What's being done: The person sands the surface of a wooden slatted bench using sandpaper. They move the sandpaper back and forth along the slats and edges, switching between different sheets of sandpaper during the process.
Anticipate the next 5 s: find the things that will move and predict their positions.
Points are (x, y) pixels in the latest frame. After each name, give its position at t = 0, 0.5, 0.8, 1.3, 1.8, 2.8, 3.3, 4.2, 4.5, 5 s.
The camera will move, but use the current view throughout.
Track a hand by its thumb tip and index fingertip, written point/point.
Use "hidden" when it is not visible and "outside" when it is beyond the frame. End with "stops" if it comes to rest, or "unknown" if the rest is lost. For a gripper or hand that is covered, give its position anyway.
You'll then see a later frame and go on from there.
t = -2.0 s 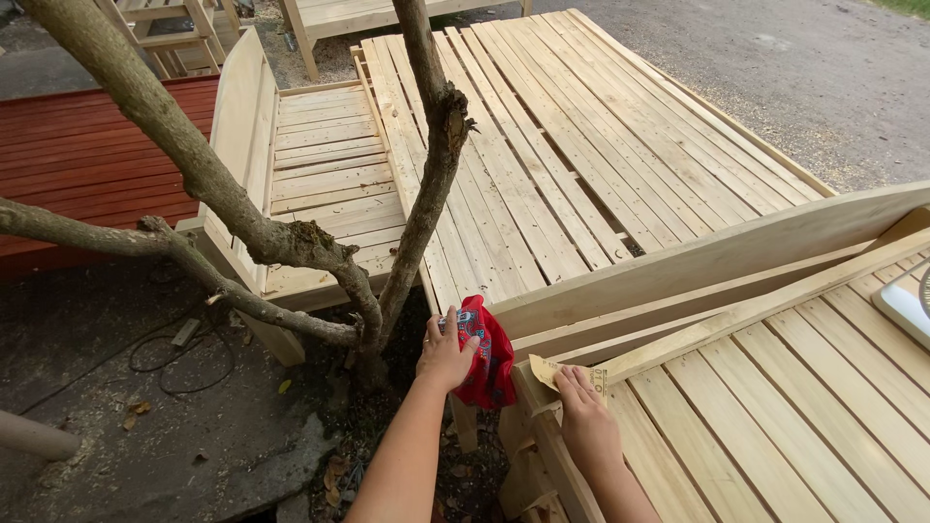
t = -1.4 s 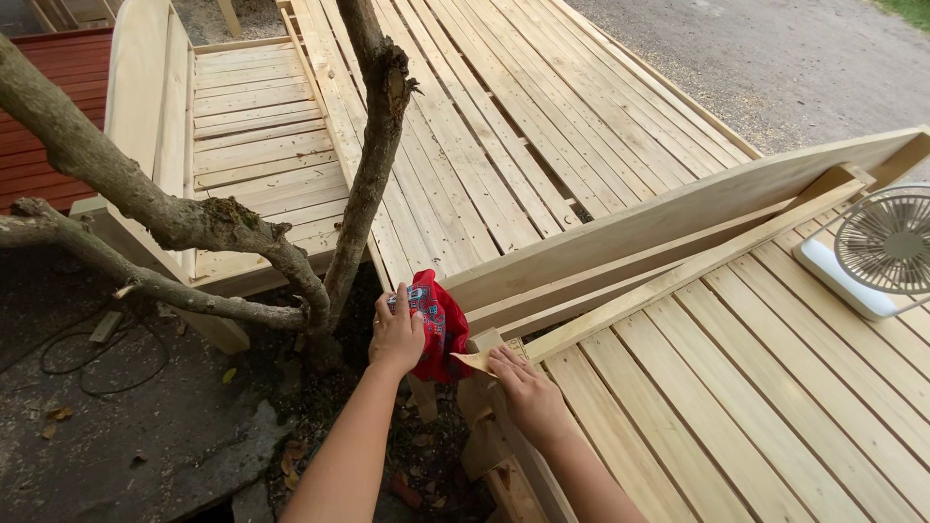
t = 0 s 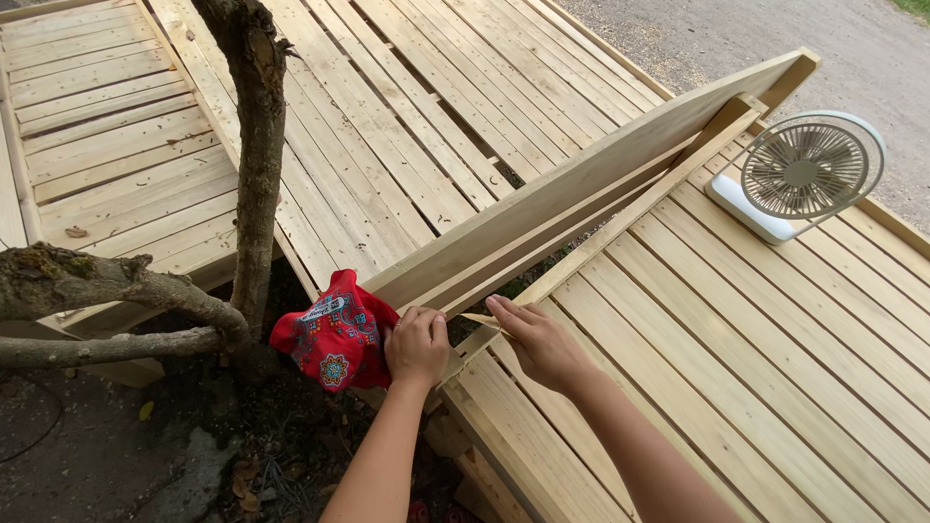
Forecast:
small yellow-backed sandpaper piece: (488, 323) (458, 336) (459, 348) (451, 356) (463, 364) (477, 452) outside (450, 465) (454, 444) (457, 481)
left hand: (438, 316)/(442, 318) (430, 324)/(431, 327) (427, 327)/(429, 331) (418, 319)/(405, 291) (423, 349)/(408, 316) (436, 441)/(440, 385) (432, 464)/(434, 405) (427, 461)/(411, 416) (419, 457)/(403, 414) (393, 450)/(388, 411)
right hand: (507, 333)/(488, 300) (485, 401)/(454, 351) (476, 391)/(447, 348) (452, 388)/(448, 339) (455, 413)/(459, 369) outside/(474, 470) outside/(454, 503) outside/(461, 483) (469, 518)/(467, 458) (460, 515)/(458, 450)

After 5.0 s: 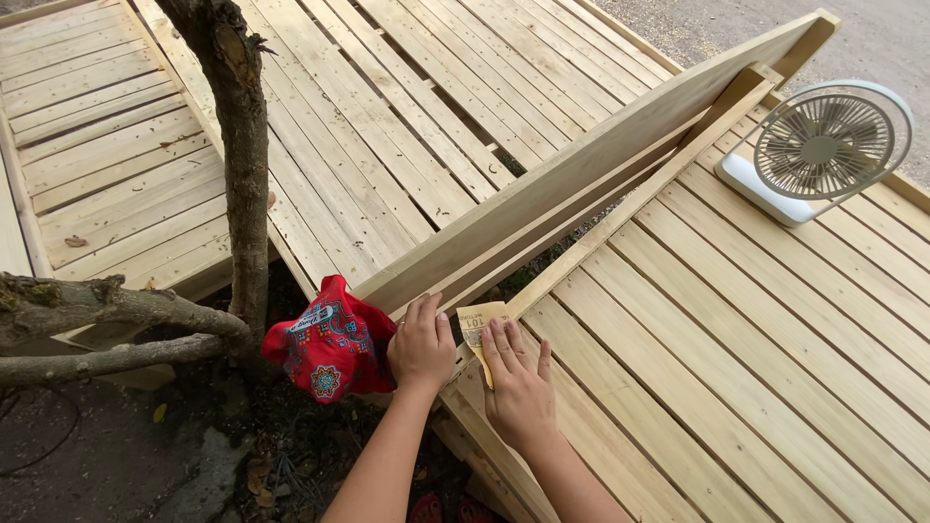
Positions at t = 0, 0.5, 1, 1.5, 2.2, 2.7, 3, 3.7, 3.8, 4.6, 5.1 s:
small yellow-backed sandpaper piece: (484, 331) (485, 309) (474, 340) (521, 304) (498, 346) (564, 304) (564, 319) (611, 311) (627, 276) (571, 409) (610, 420)
left hand: (442, 315)/(437, 295) (439, 323)/(434, 294) (435, 324)/(440, 296) (445, 320)/(447, 293) (471, 327)/(467, 297) (482, 308)/(478, 285) (518, 323)/(507, 299) (552, 355)/(530, 325) (550, 354)/(531, 323) (527, 435)/(532, 386) (526, 430)/(526, 383)
right hand: (486, 352)/(484, 312) (484, 358)/(488, 324) (483, 366)/(485, 326) (520, 331)/(517, 298) (516, 371)/(506, 334) (567, 333)/(558, 302) (572, 345)/(559, 315) (616, 335)/(612, 299) (625, 327)/(621, 287) (579, 457)/(565, 407) (605, 458)/(611, 419)

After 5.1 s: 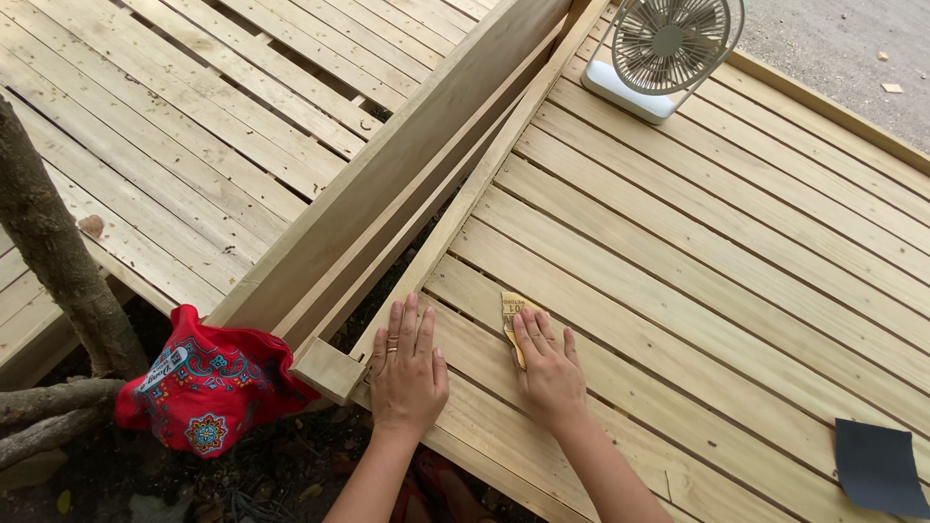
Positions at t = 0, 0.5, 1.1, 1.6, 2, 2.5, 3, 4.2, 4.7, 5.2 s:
small yellow-backed sandpaper piece: (517, 320) (525, 356) (444, 347) (414, 410) (496, 469) (561, 520) (397, 424) (445, 382) (441, 406) (401, 409)
left hand: (436, 353)/(426, 308) (419, 340)/(420, 293) (416, 406)/(369, 392) (404, 470)/(360, 452) (401, 471)/(359, 452) (425, 508)/(394, 479) (422, 512)/(390, 486) (363, 472)/(347, 457) (366, 467)/(350, 455) (370, 466)/(355, 452)
right hand: (520, 355)/(518, 318) (531, 395)/(520, 356) (461, 370)/(438, 342) (441, 459)/(409, 422) (529, 513)/(491, 482) outside (419, 460)/(371, 432) (488, 381)/(450, 383) (499, 395)/(459, 362) (443, 417)/(404, 415)

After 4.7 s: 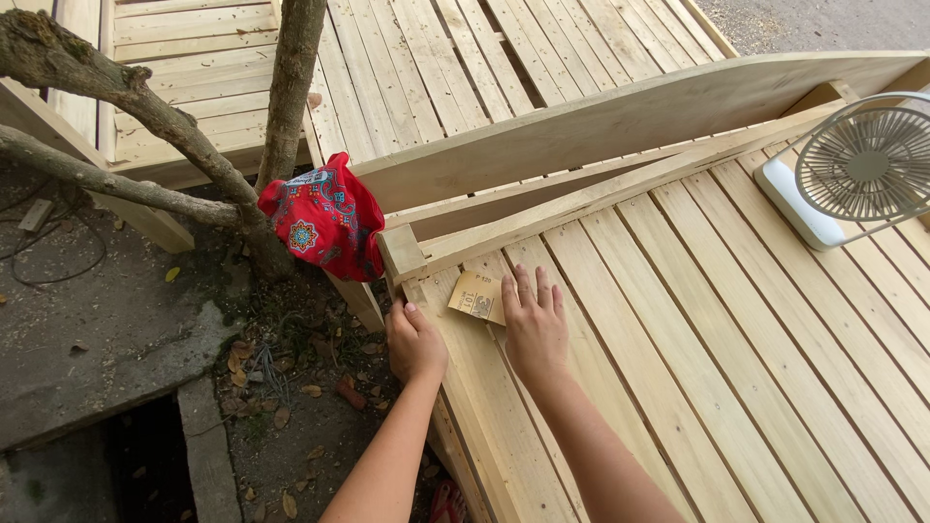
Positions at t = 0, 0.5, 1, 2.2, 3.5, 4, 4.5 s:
small yellow-backed sandpaper piece: (481, 298) (454, 279) (434, 295) (444, 291) (492, 296) (520, 321) (475, 300)
right hand: (527, 319)/(513, 274) (478, 306)/(454, 284) (461, 297)/(436, 279) (473, 288)/(446, 280) (517, 298)/(496, 287) (522, 333)/(506, 308) (465, 331)/(458, 296)

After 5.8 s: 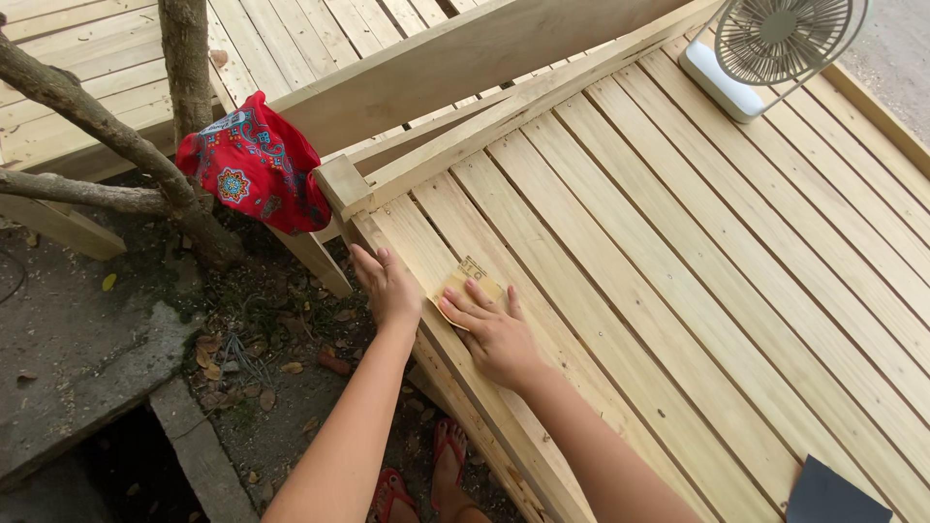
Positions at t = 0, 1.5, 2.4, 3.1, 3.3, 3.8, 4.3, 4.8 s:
small yellow-backed sandpaper piece: (468, 292) (542, 364) (546, 327) (452, 229) (497, 296) (446, 221) (542, 365) (451, 228)
left hand: (379, 242)/(349, 242) (439, 323)/(395, 312) (429, 317)/(391, 305) (437, 302)/(392, 282) (414, 285)/(361, 268) (407, 274)/(357, 258) stops
right hand: (461, 329)/(441, 302) (547, 406)/(527, 373) (560, 328)/(550, 320) (427, 250)/(424, 216) (487, 328)/(478, 297) (427, 246)/(423, 215) (522, 393)/(516, 357) (432, 251)/(429, 221)

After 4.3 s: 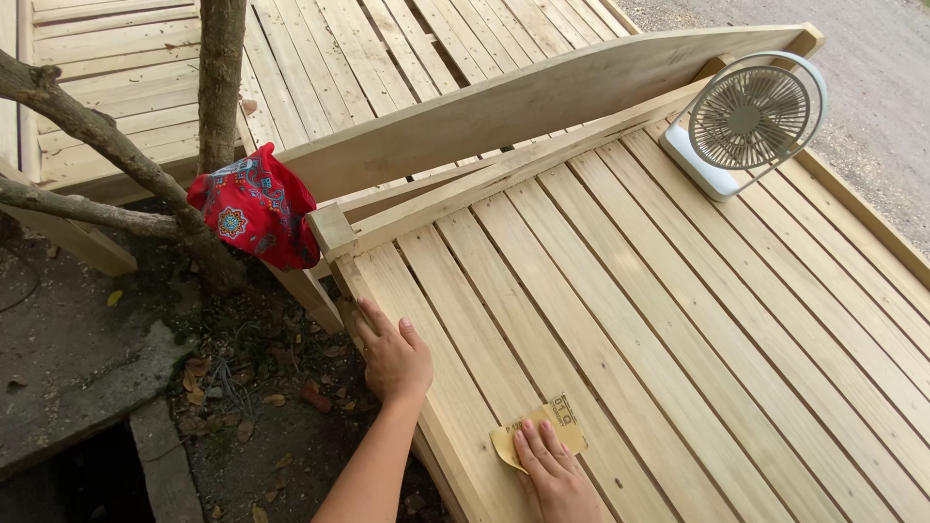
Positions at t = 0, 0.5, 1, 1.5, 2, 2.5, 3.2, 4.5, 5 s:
small yellow-backed sandpaper piece: (539, 434) (453, 276) (473, 303) (522, 421) (439, 270) (470, 314) (473, 362) (461, 291) (459, 293)
left hand: (400, 317)/(356, 295) (398, 321)/(354, 299) (396, 326)/(353, 305) (395, 317)/(353, 294) (391, 320)/(352, 298) (392, 316)/(350, 294) (383, 317)/(361, 294) (402, 286)/(376, 252) (403, 291)/(392, 261)
right hand: (515, 466)/(512, 423) (430, 299)/(431, 267) (448, 324)/(451, 293) (504, 450)/(496, 408) (418, 292)/(417, 264) (450, 339)/(446, 305) (458, 396)/(451, 363) (441, 311)/(445, 286) (439, 313)/(443, 288)

